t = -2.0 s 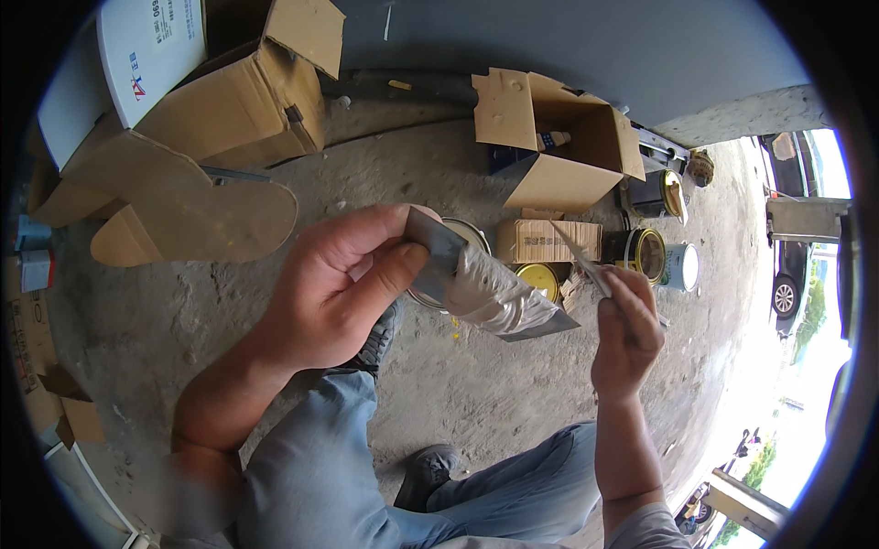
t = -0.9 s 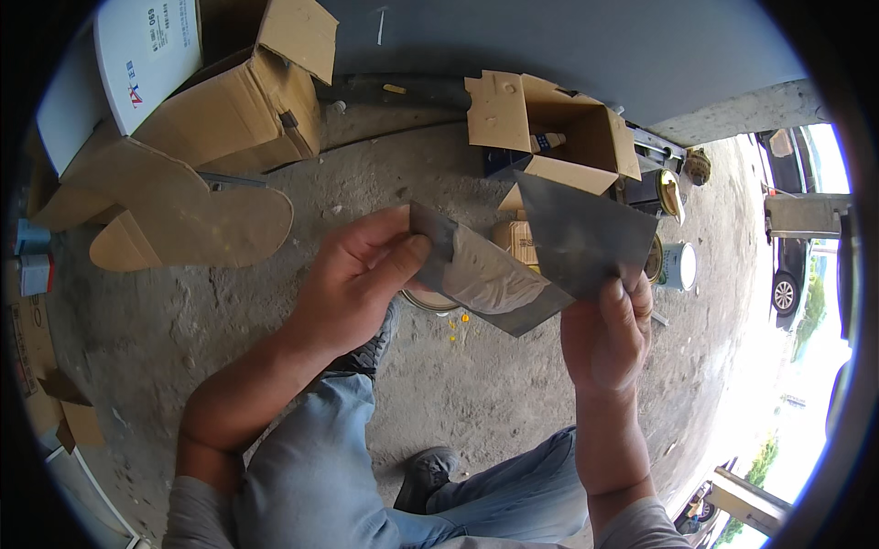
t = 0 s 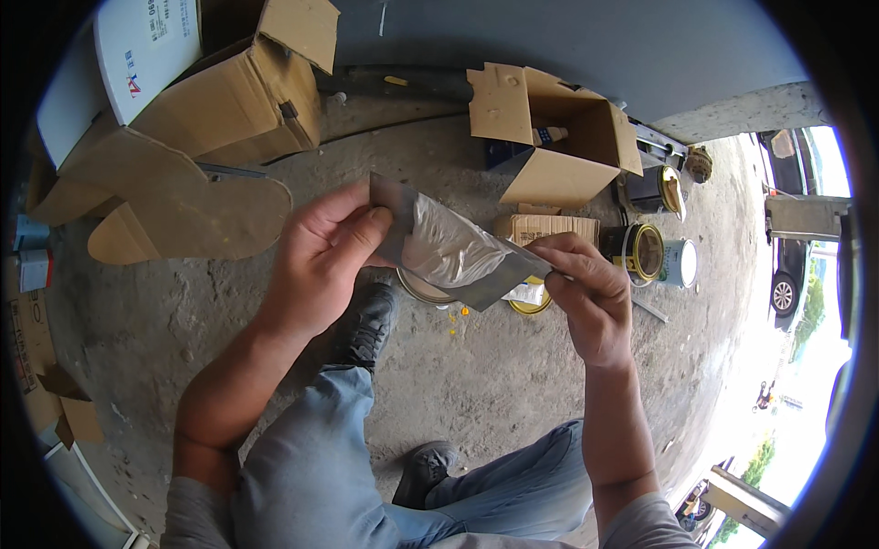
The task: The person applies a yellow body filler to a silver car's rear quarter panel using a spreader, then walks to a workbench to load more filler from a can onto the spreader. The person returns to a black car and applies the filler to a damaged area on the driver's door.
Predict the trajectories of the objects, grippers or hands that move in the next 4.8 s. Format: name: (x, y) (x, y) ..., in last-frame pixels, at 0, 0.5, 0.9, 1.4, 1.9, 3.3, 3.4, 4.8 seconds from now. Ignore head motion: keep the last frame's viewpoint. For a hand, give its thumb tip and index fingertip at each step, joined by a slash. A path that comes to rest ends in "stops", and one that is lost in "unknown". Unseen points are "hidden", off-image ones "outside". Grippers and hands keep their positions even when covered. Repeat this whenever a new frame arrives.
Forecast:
long metal spreader with filler: (446, 247) (452, 263) (460, 301) (444, 289) (419, 234) (415, 273) stops
squarish metal spreader: (529, 259) (523, 254) (527, 349) (511, 259) (491, 279) (476, 257) stops
white hardener tube: (527, 292) (527, 292) (527, 292) hidden hidden (463, 310) (435, 304) (422, 347)
left hand: (384, 217)/(404, 207) (393, 227)/(413, 220) (419, 255)/(444, 243) (395, 245)/(418, 239) (358, 206)/(376, 196) (457, 345)/(450, 356) (432, 325)/(431, 342) (417, 316)/(417, 322)
right hand: (550, 283)/(538, 249) (551, 264)/(554, 228) (521, 324)/(505, 314) (535, 275)/(533, 251) (510, 282)/(508, 265) (471, 306)/(454, 323) (439, 317)/(431, 338) (427, 316)/(430, 321)

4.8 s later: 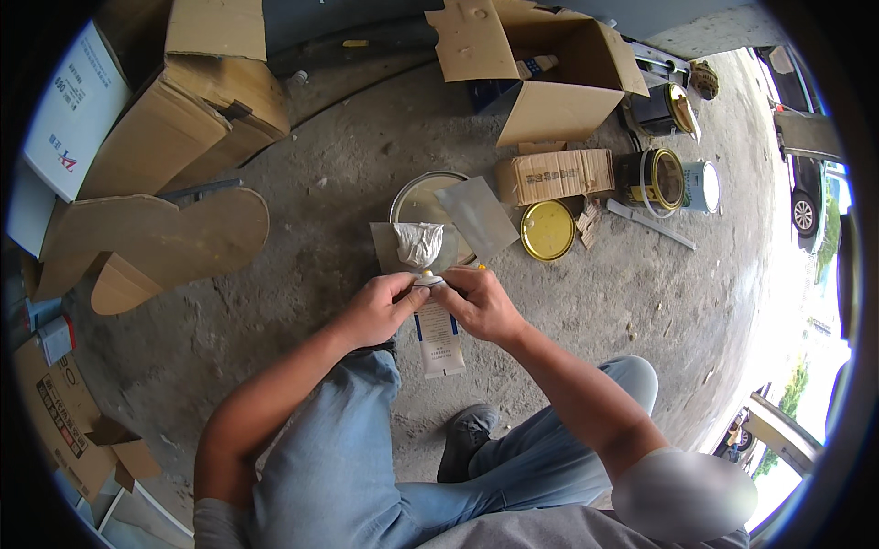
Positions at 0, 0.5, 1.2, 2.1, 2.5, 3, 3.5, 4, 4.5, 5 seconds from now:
long metal spreader with filler: (416, 246) (416, 246) (416, 246) (410, 247) (620, 194) hidden hidden hidden hidden hidden
squarish metal spreader: (477, 217) (477, 217) (477, 217) (485, 210) (665, 283) hidden hidden hidden hidden hidden
white hardener tube: (437, 323) (435, 299) (447, 308) (559, 280) hidden hidden hidden hidden hidden hidden
left hand: (426, 290)/(428, 295) (422, 278)/(415, 286) (407, 316)/(398, 308) (372, 237)/(378, 235) (444, 205)/(471, 197) unknown
right hand: (436, 289)/(442, 292) (433, 280)/(443, 284) (447, 296)/(452, 290) (500, 215)/(501, 205) (676, 270)/(660, 243) unknown

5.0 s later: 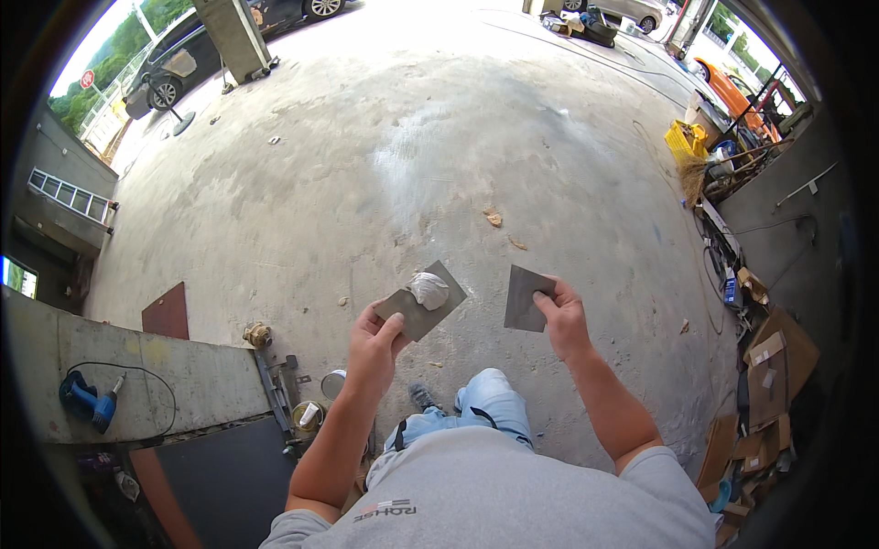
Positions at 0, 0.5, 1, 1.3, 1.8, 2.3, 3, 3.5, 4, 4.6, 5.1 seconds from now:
long metal spreader with filler: (420, 302) (467, 136) (473, 77) (442, 53) (431, 32) (419, 40) (387, 26) (387, 25) (389, 27) (402, 27) (406, 37)
squarish metal spreader: (529, 299) (502, 124) (496, 72) (482, 43) (446, 25) (424, 2) (405, 7) (396, 13) (420, 15) stops
left hand: (396, 313)/(401, 302) (441, 147)/(450, 148) (453, 86)/(459, 86) (424, 61)/(429, 61) (421, 42)/(425, 39) (404, 50)/(407, 48) (378, 33)/(382, 34) (377, 34)/(383, 35) (375, 35)/(380, 35) (402, 39)/(405, 34) (388, 47)/(390, 47)
right hand: (533, 297)/(527, 282) (500, 162)/(489, 154) (500, 104)/(491, 96) (490, 54)/(483, 53) (454, 38)/(448, 38) (435, 16)/(429, 12) (415, 30)/(406, 25) (406, 36)/(397, 30) (429, 26)/(423, 25) (424, 28)/(419, 26) (431, 36)/(422, 34)

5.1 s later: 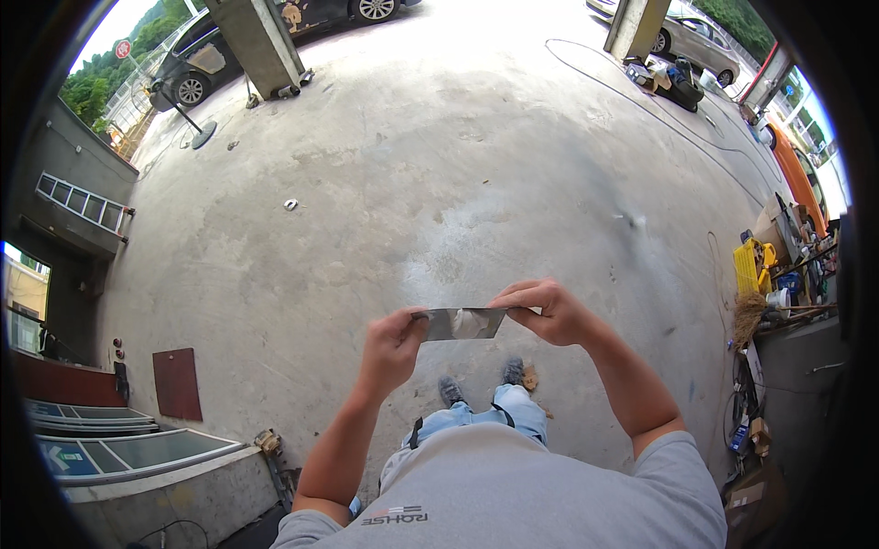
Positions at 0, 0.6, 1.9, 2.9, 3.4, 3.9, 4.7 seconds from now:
long metal spreader with filler: (460, 324) (424, 280) (462, 301) (452, 243) (464, 229) (503, 219) (584, 208)
squarish metal spreader: (500, 306) (468, 311) (490, 284) (489, 260) (507, 242) (564, 250) (600, 203)
left hand: (422, 321)/(427, 316) (398, 298)/(413, 288) (452, 330)/(459, 306) (421, 256)/(436, 246) (438, 239)/(452, 234) (471, 234)/(482, 226) (582, 223)/(584, 208)
right hand: (513, 311)/(496, 308) (475, 335)/(456, 330) (509, 271)/(499, 259) (495, 292)/(476, 287) (506, 275)/(494, 269) (575, 245)/(564, 239) (612, 193)/(604, 183)

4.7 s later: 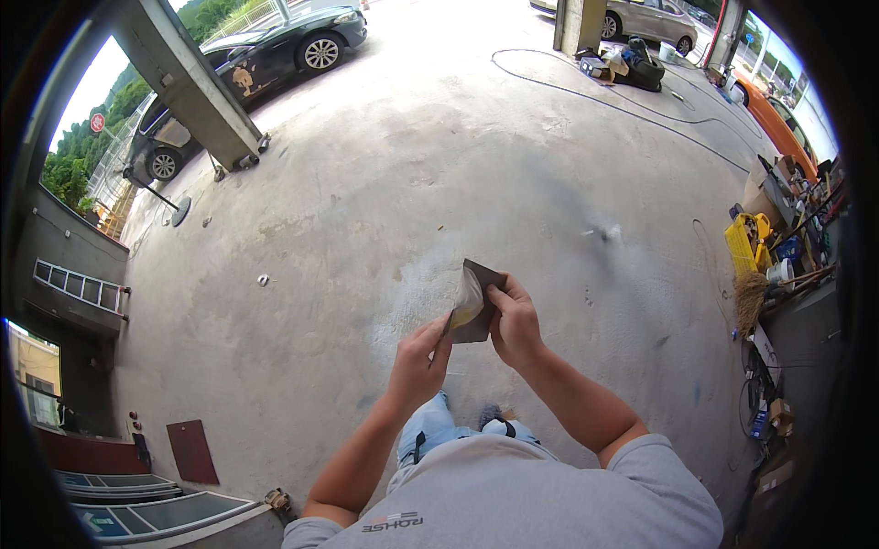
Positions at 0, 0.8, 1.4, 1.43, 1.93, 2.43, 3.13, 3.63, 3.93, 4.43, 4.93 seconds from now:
long metal spreader with filler: (450, 316) (338, 168) (382, 77) (382, 75) (356, 54) (357, 33) (370, 21) (339, 16) (334, 15) (339, 9) (345, 4)
squarish metal spreader: (477, 301) (373, 141) (396, 71) (394, 71) (384, 49) (365, 37) (376, 14) (345, 12) (340, 10) (352, 4) (350, 6)
left hand: (447, 336)/(451, 315) (319, 179)/(327, 174) (369, 82)/(378, 82) (369, 79)/(378, 79) (344, 57)/(349, 57) (353, 37)/(356, 34) (359, 23)/(361, 23) (333, 19)/(337, 19) (329, 17)/(332, 18) (332, 9)/(334, 10) (343, 6)/(343, 5)
right hand: (492, 283)/(481, 275) (382, 156)/(367, 150) (400, 84)/(388, 76) (397, 82)/(387, 75) (390, 45)/(385, 45) (370, 34)/(367, 33) (381, 13)/(375, 13) (348, 14)/(343, 13) (343, 13)/(338, 11) (354, 3)/(352, 3) (352, 4)/(350, 4)

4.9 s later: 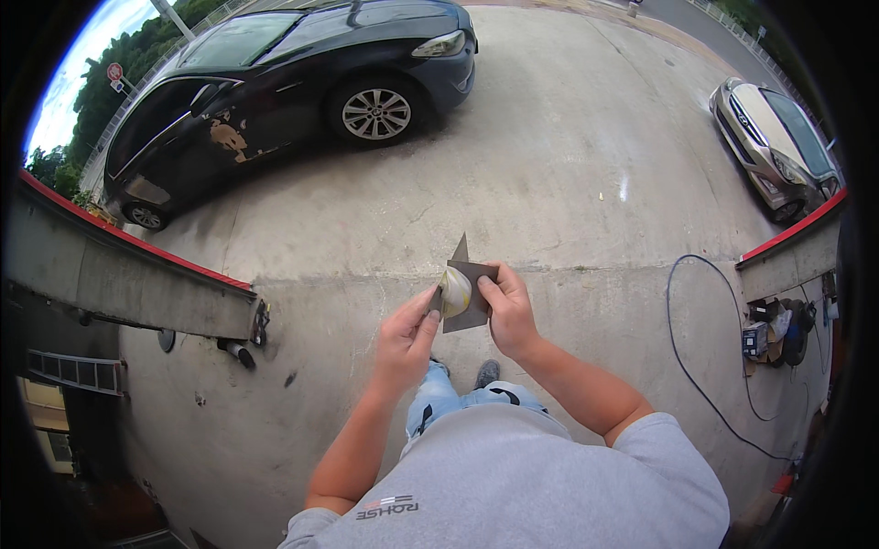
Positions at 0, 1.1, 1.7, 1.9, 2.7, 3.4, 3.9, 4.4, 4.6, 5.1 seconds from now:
long metal spreader with filler: (445, 281) (398, 260) (401, 253) (403, 248) (415, 261) (439, 295) (410, 277) (444, 308) (433, 306) (397, 277)
squarish metal spreader: (468, 295) (444, 244) (443, 267) (433, 234) (449, 249) (439, 264) (468, 255) (451, 247) (434, 271) (474, 237)
left hand: (433, 315)/(435, 287) (374, 278)/(386, 264) (369, 268)/(381, 255) (379, 264)/(393, 252) (393, 278)/(400, 261) (406, 300)/(408, 294) (387, 289)/(391, 278) (422, 315)/(426, 308) (402, 306)/(406, 300) (366, 291)/(372, 281)
right hand: (482, 276)/(471, 268) (462, 272)/(442, 268) (452, 289)/(429, 284) (452, 269)/(431, 262) (455, 232)/(445, 229) (461, 254)/(442, 247) (478, 239)/(467, 238) (463, 230)/(449, 225) (455, 260)/(437, 256) (486, 228)/(475, 220)

